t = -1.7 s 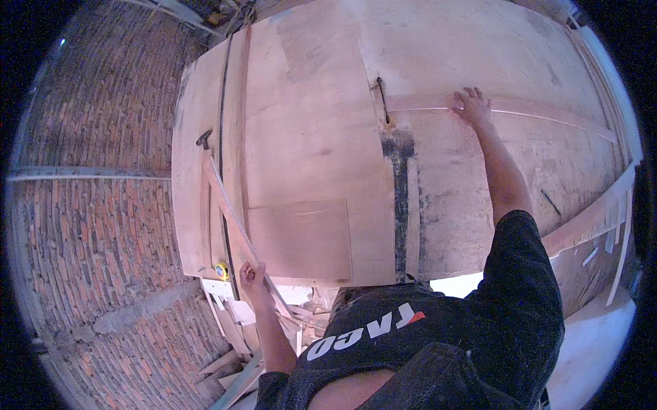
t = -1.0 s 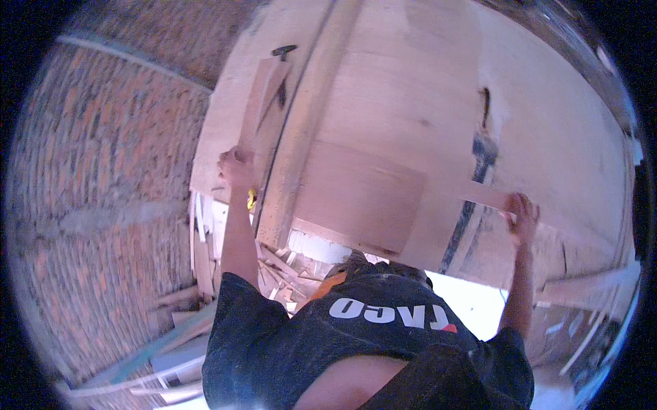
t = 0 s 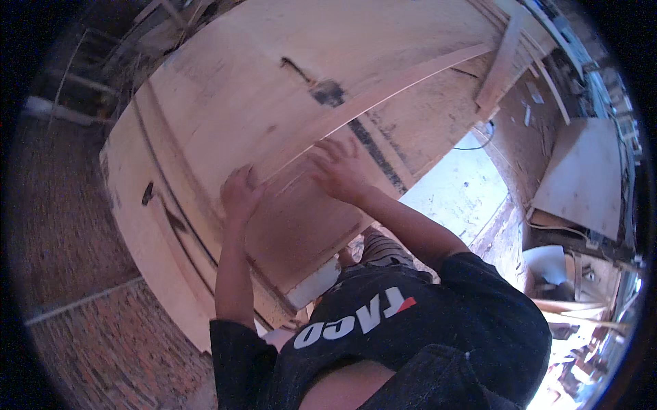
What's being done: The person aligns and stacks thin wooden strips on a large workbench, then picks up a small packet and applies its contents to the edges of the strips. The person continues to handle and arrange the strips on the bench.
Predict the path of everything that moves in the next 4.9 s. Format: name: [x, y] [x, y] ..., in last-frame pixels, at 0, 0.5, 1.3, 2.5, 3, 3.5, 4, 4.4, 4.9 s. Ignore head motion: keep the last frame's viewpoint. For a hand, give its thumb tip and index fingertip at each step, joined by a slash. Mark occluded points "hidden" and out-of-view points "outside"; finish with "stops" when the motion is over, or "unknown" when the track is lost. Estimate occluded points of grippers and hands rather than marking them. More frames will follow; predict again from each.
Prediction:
long thin wooden strip: [364, 102] [342, 105] [321, 117] [305, 91] [298, 82] [297, 77] [375, 30] stops
short thin wooden strip: hidden hidden hidden hidden hidden hidden [274, 149] [284, 171] [234, 224]
rectangular plywood board: [301, 225] [301, 225] [297, 217] [266, 180] [258, 167] [255, 162] [280, 195] [294, 219] [294, 221]
left hand: [267, 183]/[251, 165] [260, 181]/[246, 166] [279, 163]/[256, 156] [259, 145]/[234, 139] [250, 135]/[227, 130] [245, 129]/[222, 125] [267, 163]/[245, 157] [272, 188]/[257, 185] [245, 252]/[238, 262]
right hand: [314, 177]/[309, 159] [365, 218]/[361, 207] [336, 239]/[325, 209] [305, 203]/[291, 172] [292, 191]/[280, 161] [287, 184]/[275, 153] [317, 223]/[305, 192] [370, 166]/[367, 152] [347, 56]/[342, 51]

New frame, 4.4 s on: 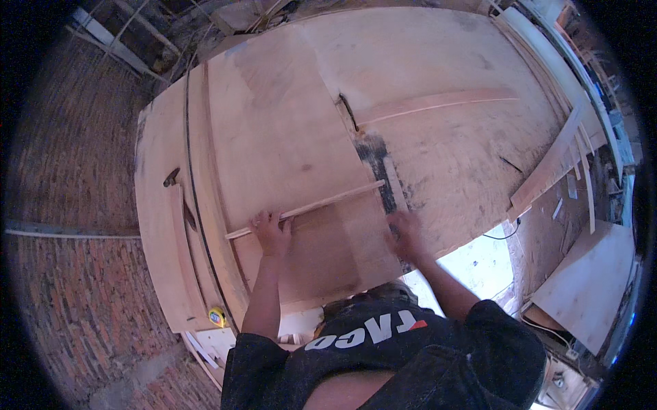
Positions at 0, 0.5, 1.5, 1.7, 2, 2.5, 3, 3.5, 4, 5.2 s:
long thin wooden strip: [441, 100] [443, 101] [452, 104] [444, 103] [439, 105] [439, 107] [436, 159] [351, 227] [342, 199] [341, 180]
short thin wooden strip: [306, 209] [238, 248] [209, 249] [206, 262] [193, 270] [206, 296] [184, 262] [186, 245] stops
left hand: [290, 220]/[277, 212] [244, 272]/[234, 277] [231, 292]/[225, 299] [229, 305]/[226, 310] [233, 313]/[231, 318] [245, 321]/[240, 319] [210, 297]/[194, 303] [251, 258]/[224, 237] [267, 236]/[259, 214] [290, 206]/[279, 191]
right hand: [387, 234]/[389, 220] [406, 112]/[403, 105] [409, 116]/[409, 116] [407, 130]/[405, 129] [426, 68]/[430, 60] [418, 109]/[412, 100] [427, 174]/[414, 160] [325, 258]/[309, 243] [331, 264]/[325, 249] [324, 287]/[326, 258]

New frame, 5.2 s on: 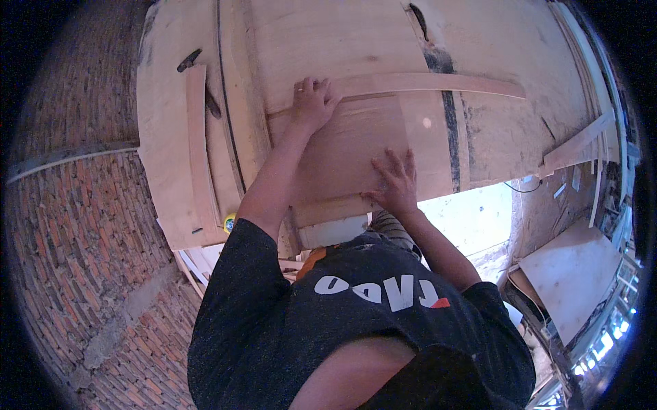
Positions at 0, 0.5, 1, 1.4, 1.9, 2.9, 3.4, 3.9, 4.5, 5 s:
long thin wooden strip: [406, 83] [402, 84] [399, 55] [395, 40] [392, 29] [480, 42] stops
short thin wooden strip: hidden hidden hidden hidden hidden [361, 94] [403, 121] [408, 129] [416, 162] [407, 168]
rectangular plywood board: [345, 151] [347, 147] [342, 112] [336, 90] [334, 76] [342, 141] [354, 153] stops
left hand: [339, 99]/[327, 81] [343, 102]/[326, 80] [334, 73]/[318, 53] [330, 56]/[314, 39] [328, 44]/[311, 27] [324, 97]/[319, 88] [312, 117]/[304, 111] [318, 122]/[308, 114] [324, 174]/[325, 178] [328, 188]/[329, 194]
right hand: [368, 194]/[376, 162] [370, 189]/[376, 156] [363, 158]/[366, 126] [357, 138]/[362, 105] [354, 123]/[358, 88] [374, 177]/[384, 151] [476, 143]/[482, 126] [488, 168]/[500, 149] [499, 171]/[509, 146] [490, 158]/[496, 140]

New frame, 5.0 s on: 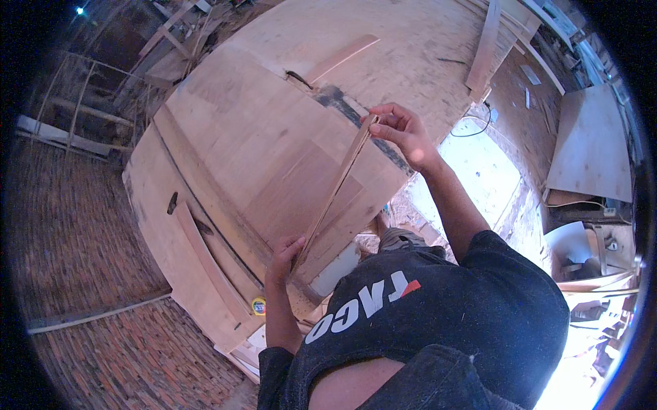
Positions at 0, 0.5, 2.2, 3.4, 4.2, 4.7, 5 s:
long thin wooden strip: [342, 56] [342, 56] [459, 153] hidden hidden hidden hidden
short thin wooden strip: [336, 187] [311, 200] [258, 249] [215, 285] [200, 254] [199, 250] [208, 258]
left hand: [303, 240]/[311, 245] [316, 245]/[302, 233] [300, 269]/[288, 267] [263, 302]/[244, 314] [231, 278]/[205, 283] [223, 289]/[204, 303] [301, 268]/[281, 277]
right hand: [373, 129]/[371, 113] [377, 100]/[382, 89] [459, 152]/[450, 146] [456, 175]/[454, 172] [439, 269]/[442, 264] [477, 157]/[481, 157] [483, 118]/[484, 115]

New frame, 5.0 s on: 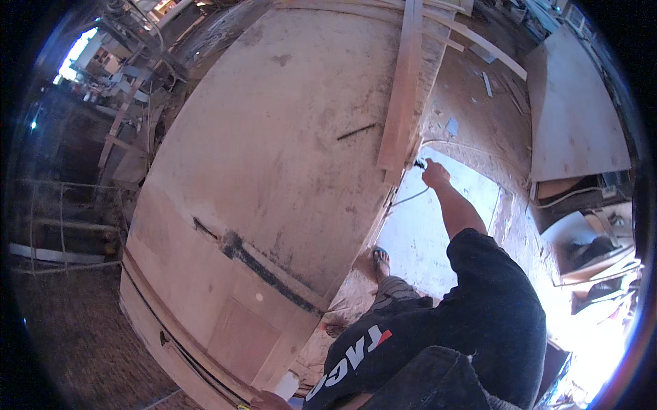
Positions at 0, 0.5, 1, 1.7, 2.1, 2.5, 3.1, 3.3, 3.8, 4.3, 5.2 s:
rectangular plywood board: [242, 338] [242, 338] [242, 338] [242, 338] [242, 338] [242, 338] [245, 344] [247, 336] [248, 340] [259, 348] [259, 350]
black pen: [356, 131] [356, 131] [356, 131] [354, 131] [354, 132] [341, 143] [344, 241] [350, 261] [331, 291] [288, 322] [290, 320]
black power cord with plug: [420, 164] [450, 187] [399, 180] hidden hidden hidden hidden hidden hidden hidden hidden
left hand: [265, 381]/[253, 388] [307, 364]/[297, 368] [312, 350]/[305, 354] [324, 356]/[319, 360] [342, 349]/[338, 354] [315, 358]/[309, 364] [261, 339]/[241, 339] [252, 320]/[228, 314] [258, 327]/[229, 313] [274, 328]/[242, 317] [268, 333]/[241, 324]
right hand: [424, 173]/[426, 166] [454, 196]/[457, 193] [438, 248]/[444, 244] [367, 135]/[366, 123] [365, 132]/[367, 127] [352, 147]/[352, 140] [349, 234]/[349, 229] [357, 253]/[357, 249] [338, 289]/[342, 283] [298, 331]/[293, 321] [298, 337]/[305, 328]

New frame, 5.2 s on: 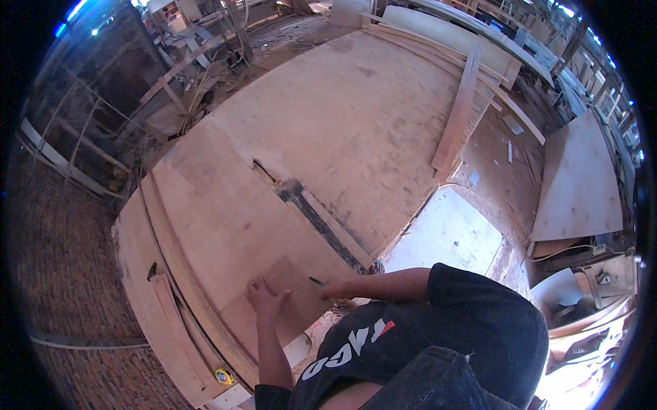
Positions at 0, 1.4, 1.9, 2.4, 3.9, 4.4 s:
rectangular plywood board: [275, 305] [266, 311] [207, 358] [170, 342] [165, 334] [162, 344]
black pen: [318, 282] [319, 259] [297, 294] [300, 323] [228, 345] [228, 345]
left hand: [288, 293]/[258, 278] [318, 314]/[306, 314] [225, 367]/[221, 362] [173, 360]/[173, 355] [171, 371]/[170, 370] [188, 339]/[186, 341]
right hand: [322, 301]/[328, 296] [329, 275]/[322, 272] [305, 309]/[302, 300] [307, 334]/[305, 322] [319, 327]/[318, 320] [396, 311]/[396, 306]

